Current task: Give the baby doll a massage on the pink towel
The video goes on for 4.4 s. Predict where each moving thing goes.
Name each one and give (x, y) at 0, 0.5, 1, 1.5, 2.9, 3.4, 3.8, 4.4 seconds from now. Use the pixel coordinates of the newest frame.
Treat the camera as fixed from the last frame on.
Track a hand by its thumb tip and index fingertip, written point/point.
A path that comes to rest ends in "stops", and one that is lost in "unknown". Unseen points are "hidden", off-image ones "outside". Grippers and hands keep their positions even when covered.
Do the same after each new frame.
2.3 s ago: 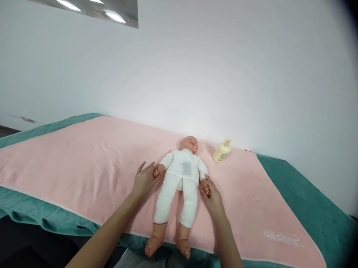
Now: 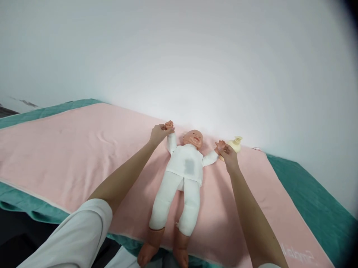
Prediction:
left hand: (174, 129)/(169, 132) (156, 155)/(152, 149) (154, 170)/(152, 167) (150, 160)/(150, 151) (173, 127)/(171, 130) (159, 144)/(151, 135) (155, 170)/(152, 167) (157, 175)/(153, 170)
right hand: (218, 147)/(220, 143) (220, 178)/(225, 169) (210, 192)/(217, 184) (220, 182)/(233, 175) (203, 141)/(202, 138) (222, 160)/(229, 156) (215, 187)/(221, 181) (208, 194)/(211, 186)

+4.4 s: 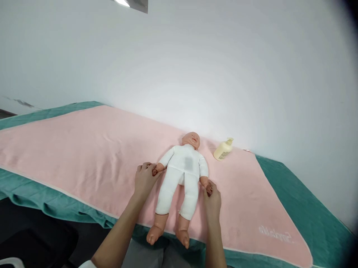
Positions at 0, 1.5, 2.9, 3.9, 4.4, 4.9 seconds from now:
right hand: (205, 186)/(207, 180) (193, 141)/(189, 140) (201, 186)/(207, 178) (215, 142)/(220, 139) (199, 140)/(198, 139) (201, 141)/(201, 139)

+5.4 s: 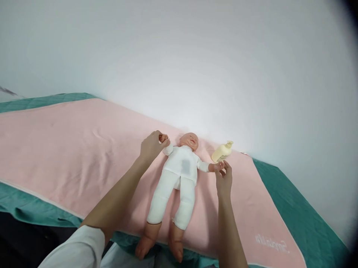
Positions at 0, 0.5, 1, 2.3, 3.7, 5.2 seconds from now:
left hand: (167, 140)/(163, 139) (155, 170)/(152, 175) (149, 170)/(148, 171) (173, 133)/(173, 132) (155, 172)/(149, 177) (152, 175)/(148, 169)

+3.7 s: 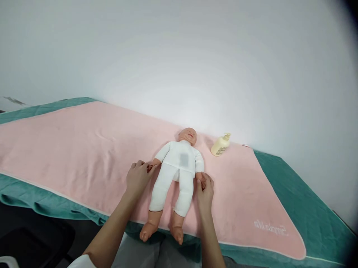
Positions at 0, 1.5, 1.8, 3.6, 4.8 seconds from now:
left hand: (155, 167)/(150, 171) (153, 169)/(149, 165) (153, 169)/(149, 165) (150, 155)/(144, 143) (172, 125)/(171, 130)
right hand: (201, 180)/(203, 173) (202, 185)/(206, 175) (203, 186)/(207, 174) (216, 169)/(226, 164) (211, 138)/(207, 141)

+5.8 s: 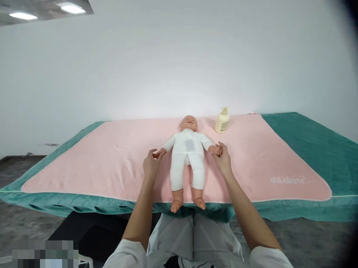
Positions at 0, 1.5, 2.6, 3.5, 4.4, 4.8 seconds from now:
left hand: (162, 153)/(158, 151) (165, 161)/(156, 155) (152, 148)/(155, 146) (156, 148)/(155, 147) stops
right hand: (212, 152)/(218, 142) (213, 157)/(219, 151) (219, 150)/(217, 147) (215, 151)/(215, 147) (214, 152)/(218, 145) (218, 150)/(219, 146)

